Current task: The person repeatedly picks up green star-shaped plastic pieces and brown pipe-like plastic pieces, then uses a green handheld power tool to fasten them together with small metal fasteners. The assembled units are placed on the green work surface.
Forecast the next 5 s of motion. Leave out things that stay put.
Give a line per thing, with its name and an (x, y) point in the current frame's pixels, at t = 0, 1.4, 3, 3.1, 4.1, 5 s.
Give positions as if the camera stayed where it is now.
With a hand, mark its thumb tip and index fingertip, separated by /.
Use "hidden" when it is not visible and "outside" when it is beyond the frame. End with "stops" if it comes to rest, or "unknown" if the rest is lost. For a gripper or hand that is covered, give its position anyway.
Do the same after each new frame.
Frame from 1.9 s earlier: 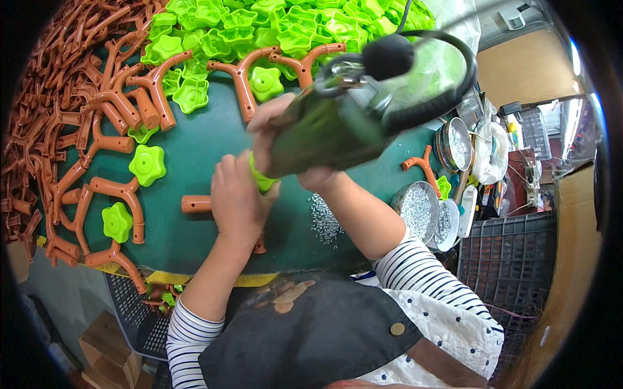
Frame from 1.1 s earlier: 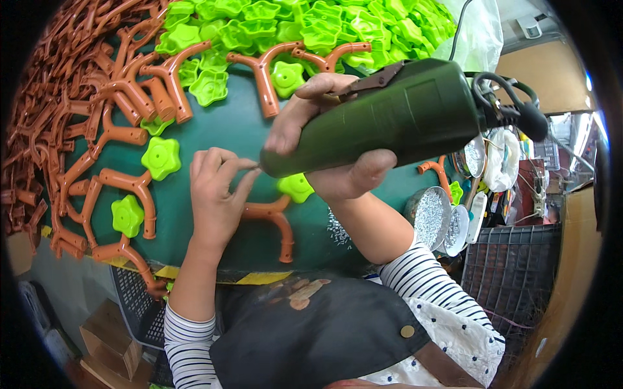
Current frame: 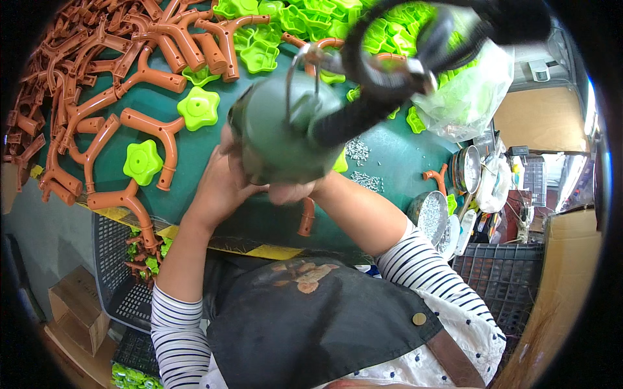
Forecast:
dark green electric screwdriver: (284, 131) (434, 196) (444, 210) (443, 210) (427, 255) (433, 225)
brown branch with green star: (297, 185) (308, 183) (289, 192) (287, 192) (289, 191) (277, 198)
left hand: (266, 187)/(255, 134) (296, 200)/(301, 194) (318, 215)/(320, 205) (316, 214)/(319, 205) (304, 226)/(315, 217) (271, 219)/(273, 192)
right hand: (252, 208)/(227, 156) (445, 238)/(383, 151) (456, 247)/(408, 170) (455, 248)/(409, 171) (417, 302)/(381, 224) (459, 248)/(413, 189)

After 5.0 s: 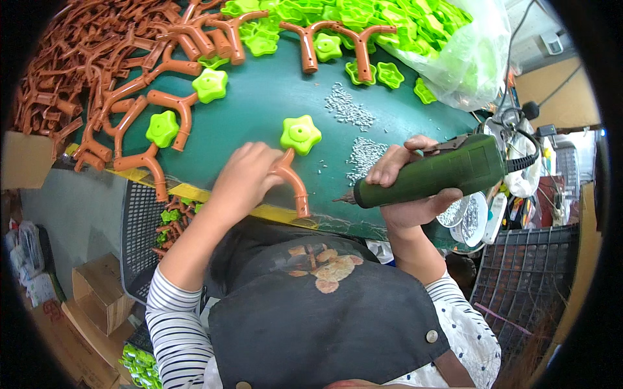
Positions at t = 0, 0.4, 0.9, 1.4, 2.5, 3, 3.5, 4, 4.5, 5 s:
dark green electric screwdriver: (433, 172) (407, 165) (415, 167) (406, 143) (415, 138) (357, 140) (404, 136) (430, 124) (380, 130) (346, 141)
brown branch with green star: (284, 165) (177, 259) hidden hidden hidden hidden hidden hidden hidden hidden
brown branch with green star: (187, 102) (187, 102) (192, 100) (278, 156) (274, 155) (271, 159) (272, 160) (290, 162) (283, 172) (284, 173)
left hand: (278, 184)/(278, 157) (143, 185)/(139, 173) (211, 99)/(199, 83) (293, 171)/(288, 150) (299, 169)/(295, 130) (301, 176)/(292, 141) (292, 176)/(288, 134) (305, 172)/(305, 157) (277, 171)/(280, 161) (272, 171)/(274, 157)
right hand: (469, 201)/(407, 135) (447, 185)/(376, 133) (444, 187)/(383, 139) (404, 168)/(372, 110) (406, 203)/(353, 94) (328, 196)/(296, 131) (411, 171)/(357, 107) (458, 170)/(378, 87) (378, 202)/(305, 95) (298, 207)/(280, 123)

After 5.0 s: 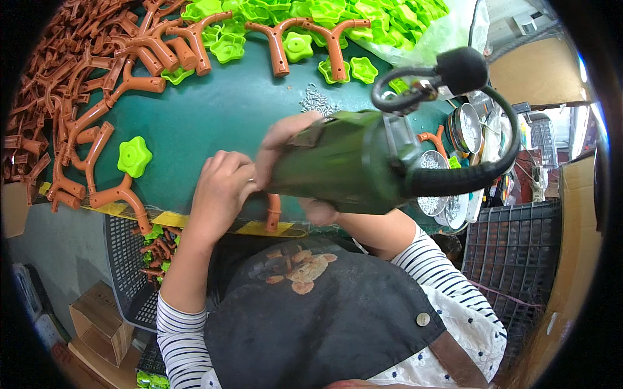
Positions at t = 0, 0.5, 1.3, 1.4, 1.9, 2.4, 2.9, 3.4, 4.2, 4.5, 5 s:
dark green electric screwdriver: (336, 162) (351, 125) (422, 190) (426, 201) (405, 228) (382, 230) (444, 128) (443, 138) (378, 179) (353, 197) (318, 202)
brown branch with green star: (265, 187) (265, 180) (288, 175) (286, 176) (282, 173) (283, 173) (287, 181) (296, 180) (276, 187) (270, 189) (291, 182)
left hand: (252, 185)/(253, 172) (256, 191)/(256, 174) (299, 203)/(301, 196) (304, 207)/(306, 201) (303, 223)/(311, 202) (301, 217)/(311, 200) (288, 193)/(286, 176) (297, 180)/(296, 161) (261, 198)/(259, 181) (258, 199)/(256, 180) (259, 193)/(254, 189)
right hand: (296, 239)/(261, 148) (358, 178)/(285, 111) (441, 253)/(380, 157) (439, 264)/(383, 171) (382, 287)/(352, 223) (367, 262)/(319, 199) (419, 125)/(420, 92) (456, 154)/(404, 92) (365, 234)/(283, 124) (304, 261)/(259, 149) (266, 231)/(243, 184)

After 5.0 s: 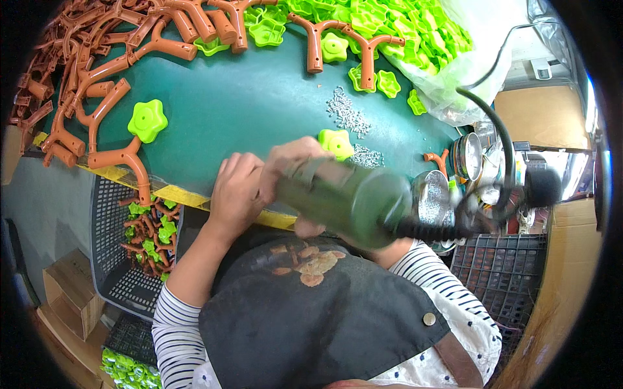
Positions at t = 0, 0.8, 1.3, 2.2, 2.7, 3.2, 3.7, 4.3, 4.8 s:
dark green electric screwdriver: (341, 197) (417, 165) (424, 166) (446, 171) (436, 173) (438, 169) (423, 177) (336, 176) (436, 146)
brown branch with green star: (302, 177) (302, 178) (159, 280) hidden hidden hidden hidden hidden hidden
brown branch with green star: (132, 149) (132, 149) (132, 149) (261, 173) (263, 182) (262, 177) (261, 181) (257, 183) (282, 173)
left hand: (270, 182)/(266, 177) (267, 196)/(262, 176) (94, 247)/(104, 205) (280, 194)/(290, 156) (287, 192)/(289, 159) (289, 187)/(290, 174) (288, 195)/(283, 156) (282, 185)/(272, 164) (302, 174)/(289, 149)
right hand: (284, 219)/(267, 168) (431, 190)/(375, 107) (448, 175)/(401, 128) (449, 186)/(416, 130) (435, 194)/(396, 127) (453, 204)/(383, 116) (404, 228)/(351, 125) (302, 203)/(289, 135) (433, 152)/(411, 110)

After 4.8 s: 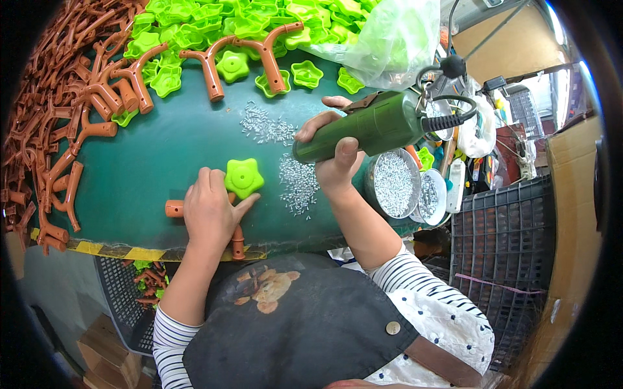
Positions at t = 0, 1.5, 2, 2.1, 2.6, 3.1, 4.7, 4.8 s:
dark green electric screwdriver: (362, 129) (347, 160) (279, 195) (269, 218) (263, 179) (238, 191) (348, 174) (349, 179)
brown branch with green star: (228, 204) (233, 191) (231, 187) (235, 187) (233, 202) (220, 203) (215, 184) (215, 186)
left hand: (248, 199)/(223, 182) (238, 205)/(236, 197) (220, 206)/(216, 198) (220, 209)/(216, 201) (211, 209)/(205, 202) (202, 219)/(191, 204) (248, 209)/(245, 202) (249, 211)/(246, 203)
right hand: (349, 143)/(327, 97) (361, 201)/(274, 121) (228, 252)/(210, 174) (229, 260)/(204, 187) (256, 248)/(191, 150) (194, 264)/(165, 179) (354, 212)/(278, 137) (350, 221)/(276, 141)

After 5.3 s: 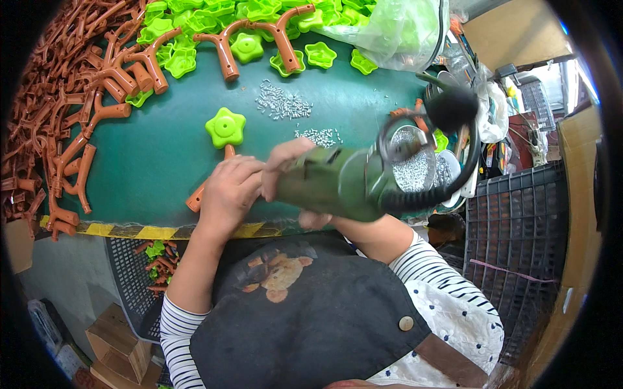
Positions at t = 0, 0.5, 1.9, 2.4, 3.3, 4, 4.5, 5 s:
dark green electric screwdriver: (331, 182) (344, 133) (405, 82) (388, 61) stops
brown Y-shaped plastic branch: (277, 29) (277, 29) (275, 26) (262, 48) (151, 176) (149, 171) (144, 174) (134, 175)
green star-shaped plastic shell: hidden hidden hidden hidden (182, 145) (173, 147) (167, 156) (167, 156)
green star-shaped plastic shell: (287, 62) (287, 62) (287, 62) (275, 90) (265, 94) (265, 94) (259, 93) (159, 146)
left hand: (261, 187)/(264, 173) (256, 191)/(256, 179) (280, 56)/(269, 39) (264, 66)/(261, 49) (166, 174)/(155, 168) (167, 172)/(158, 160) (162, 174)/(145, 147) (156, 175)/(148, 159)
right hand: (290, 232)/(268, 162) (342, 163)/(284, 118) (398, 78)/(414, 78) (302, 32)/(318, 9) (202, 161)/(197, 144) (188, 164)/(183, 153) (262, 118)/(262, 99) (175, 172)/(151, 140)

